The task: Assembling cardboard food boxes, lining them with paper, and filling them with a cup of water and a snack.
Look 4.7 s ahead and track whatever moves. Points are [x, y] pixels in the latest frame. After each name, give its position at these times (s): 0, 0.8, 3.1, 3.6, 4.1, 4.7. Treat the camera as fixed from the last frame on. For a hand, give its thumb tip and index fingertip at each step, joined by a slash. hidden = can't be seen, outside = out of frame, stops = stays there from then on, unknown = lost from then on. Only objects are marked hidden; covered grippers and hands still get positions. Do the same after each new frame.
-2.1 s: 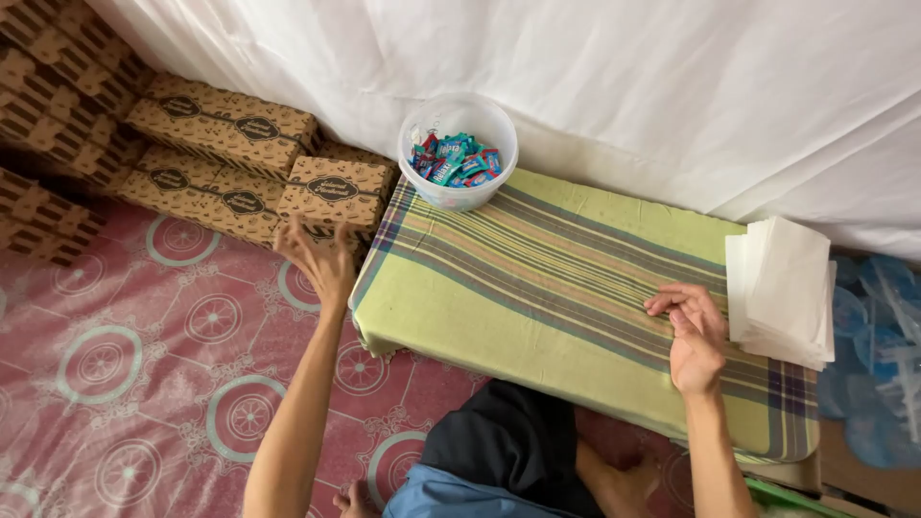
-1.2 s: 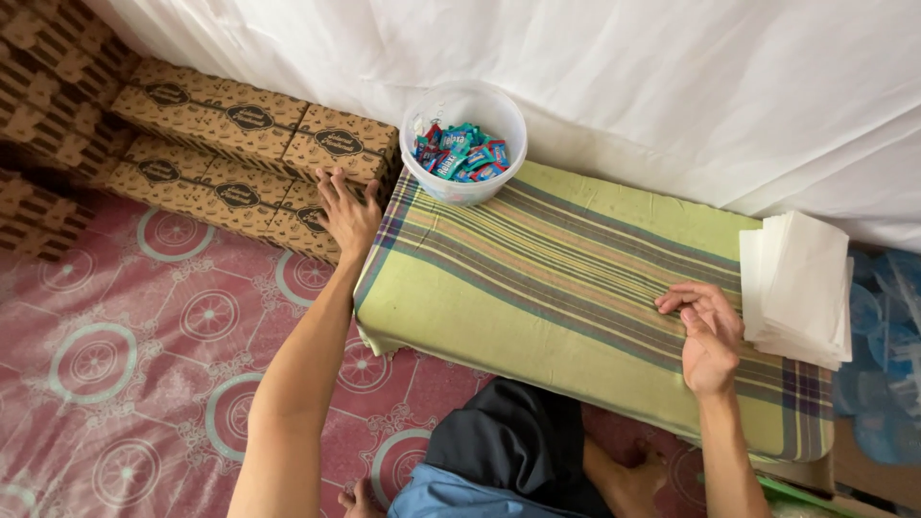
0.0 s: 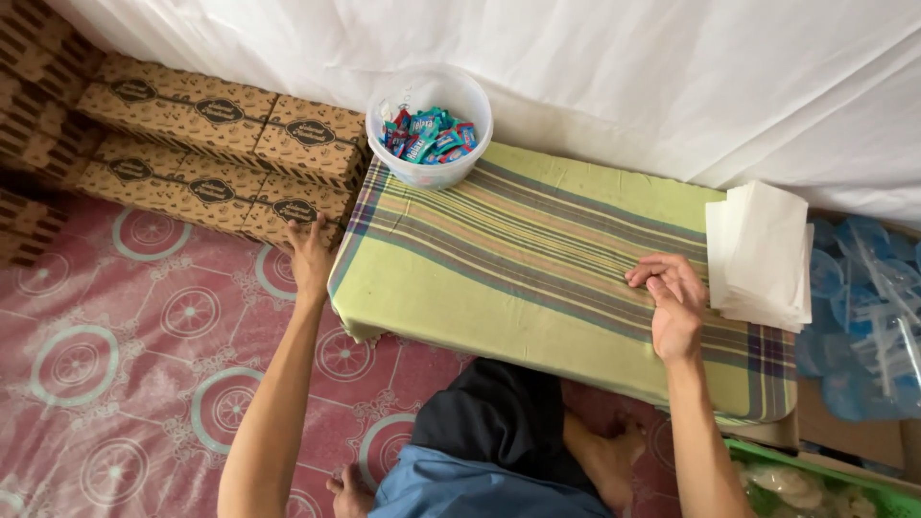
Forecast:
printed cardboard food box with hinged lid: hidden hidden outside outside [709, 323] [644, 298]
left hand: [344, 245]/[322, 215] [652, 280]/[654, 254] [564, 331]/[581, 309] [667, 379]/[688, 344] [647, 390]/[653, 296] [579, 344]/[601, 279]
right hand: [651, 283]/[644, 261] [672, 300]/[681, 261] outside [868, 437]/outside [596, 386]/[653, 360] [754, 353]/[748, 319]

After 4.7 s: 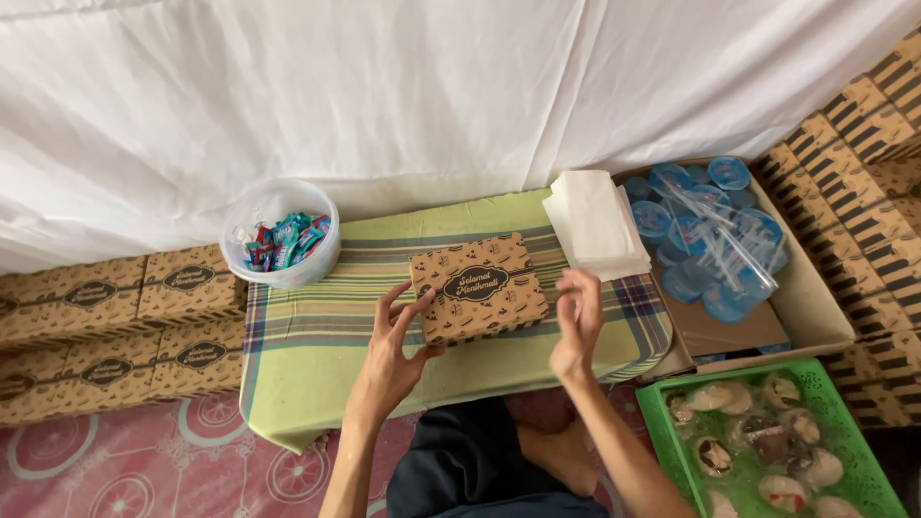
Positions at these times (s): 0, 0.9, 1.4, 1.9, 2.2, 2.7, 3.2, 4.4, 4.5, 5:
printed cardboard food box with hinged lid: [476, 289] [464, 267] [463, 264] [477, 279] [484, 276] [461, 243] [448, 245] [460, 277] stops
left hand: [447, 348]/[436, 290] [410, 204]/[398, 203] [427, 226]/[375, 204] [416, 286]/[419, 269] [435, 281]/[422, 247] [298, 304]/[303, 281] [305, 298]/[315, 283] [407, 285]/[401, 274] [407, 285]/[400, 271] [401, 275]/[397, 261]
right hand: [562, 295]/[559, 270] [533, 297]/[530, 268] [532, 302]/[529, 267] [538, 283]/[548, 238] [530, 252]/[539, 239] [479, 271]/[456, 228] [482, 259]/[491, 223] [513, 284]/[523, 248] [508, 286]/[518, 250] [519, 286]/[516, 251]

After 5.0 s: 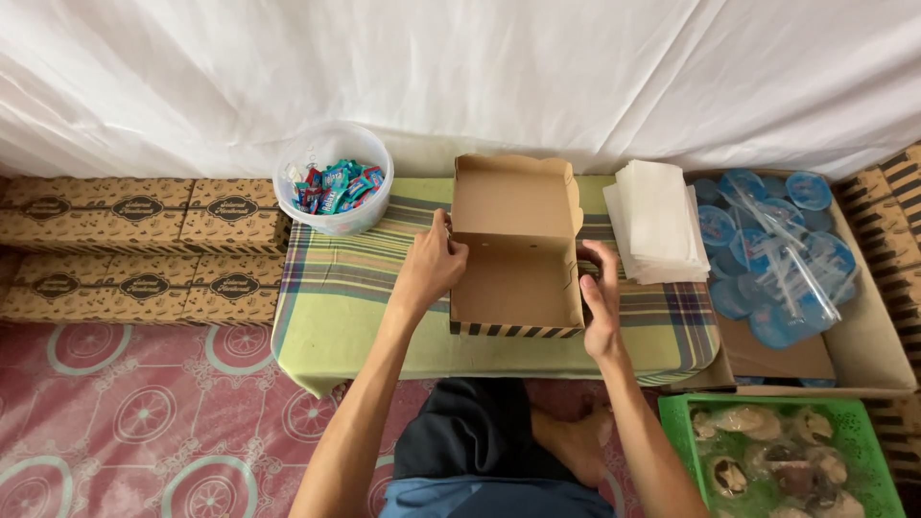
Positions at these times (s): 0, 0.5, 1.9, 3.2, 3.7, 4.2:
left hand: [452, 244]/[449, 229] [454, 251]/[456, 221] [583, 265]/[559, 276] [461, 253]/[457, 235] [456, 258]/[457, 241] [457, 260]/[457, 243]
right hand: [580, 278]/[581, 240] [565, 284]/[579, 240] [574, 274]/[571, 299] [568, 278]/[578, 299] [575, 316]/[592, 246] [583, 306]/[588, 249]

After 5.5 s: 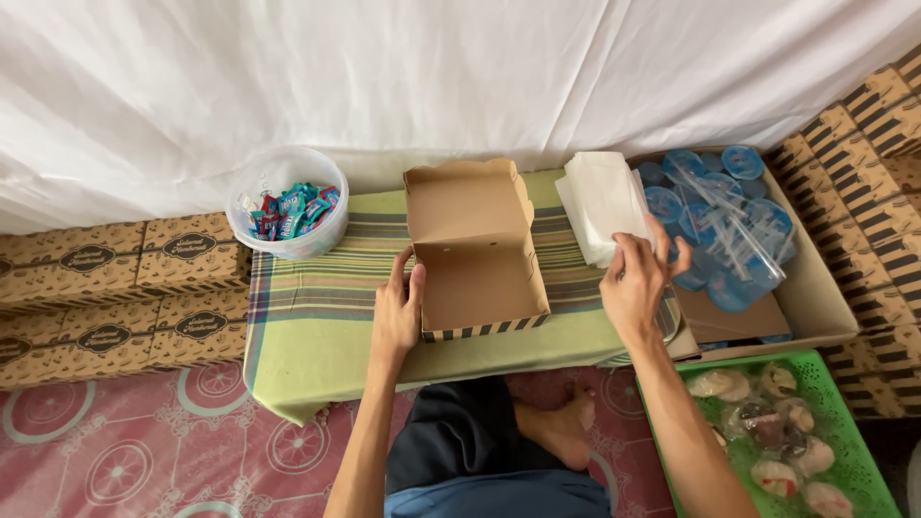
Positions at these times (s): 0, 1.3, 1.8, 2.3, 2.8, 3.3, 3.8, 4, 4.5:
printed cardboard food box with hinged lid: [472, 262] [451, 243] stops
white paper liner sheet: [607, 204] [529, 283] [522, 279] [534, 270] [518, 270] [489, 275] [487, 281] [481, 269] [469, 270]
left hand: [420, 266]/[419, 249] [488, 283]/[486, 279] [478, 273]/[446, 249] [498, 335]/[516, 288] [452, 325]/[485, 280] [422, 305]/[457, 272] [456, 288]/[462, 277] [463, 290]/[450, 242] [505, 330]/[483, 312]
right hand: [619, 242]/[612, 240] [516, 318]/[557, 257] [528, 297]/[557, 252] [528, 284]/[553, 238] [564, 284]/[563, 230] [531, 279]/[567, 215] [515, 253]/[515, 247] [509, 251]/[520, 251] [504, 232]/[506, 235]

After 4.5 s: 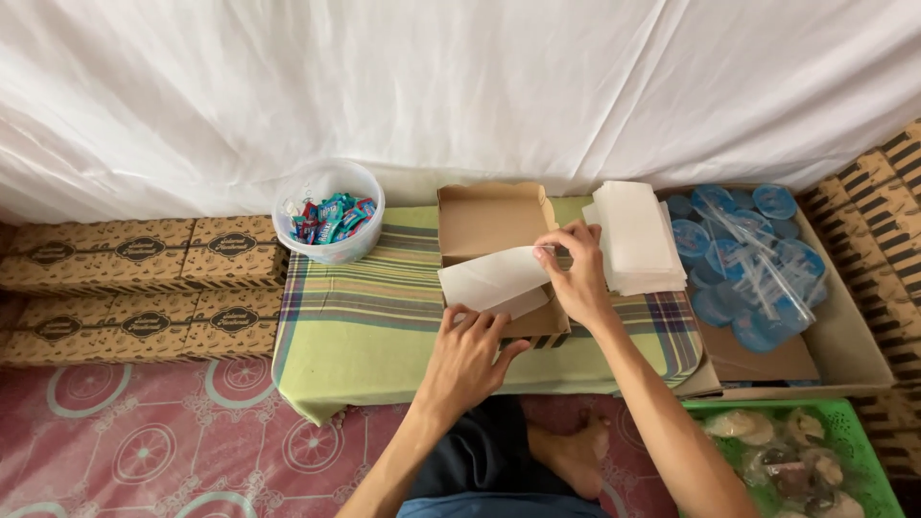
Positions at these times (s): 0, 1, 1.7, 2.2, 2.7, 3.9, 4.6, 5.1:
white paper liner sheet: [497, 283] [498, 294] [482, 297] [506, 281] [509, 280] [506, 283] [497, 296] [497, 296]
left hand: [528, 345]/[507, 325] [518, 344]/[504, 325] [439, 279]/[431, 248] [441, 275]/[441, 250] [444, 274]/[444, 251] [444, 272]/[445, 253] [444, 280]/[443, 255] [435, 284]/[435, 260]
right hand: [533, 250]/[535, 253] [539, 258]/[545, 257] [508, 268]/[506, 259] [459, 302]/[460, 286] [460, 302]/[462, 283] [473, 297]/[468, 278] [434, 466]/[394, 452] unknown

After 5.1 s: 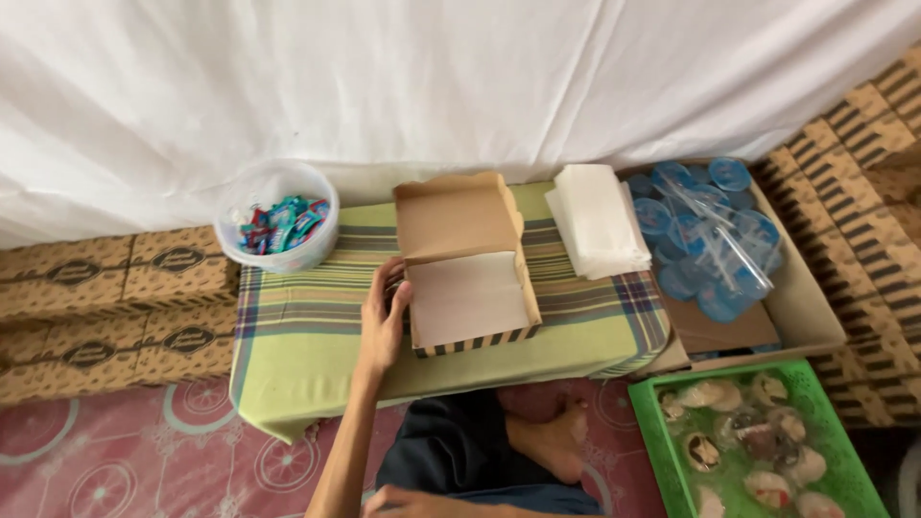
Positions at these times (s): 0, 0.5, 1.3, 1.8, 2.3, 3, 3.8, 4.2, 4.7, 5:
clear plastic bag of straws: [718, 237] [718, 237] [729, 225] [723, 231] [725, 239] [711, 232] [696, 293] [690, 301] [697, 324] [697, 324]
thin wrapped drinking straw: hidden hidden hidden hidden hidden hidden hidden [682, 250] [698, 265] [706, 273]

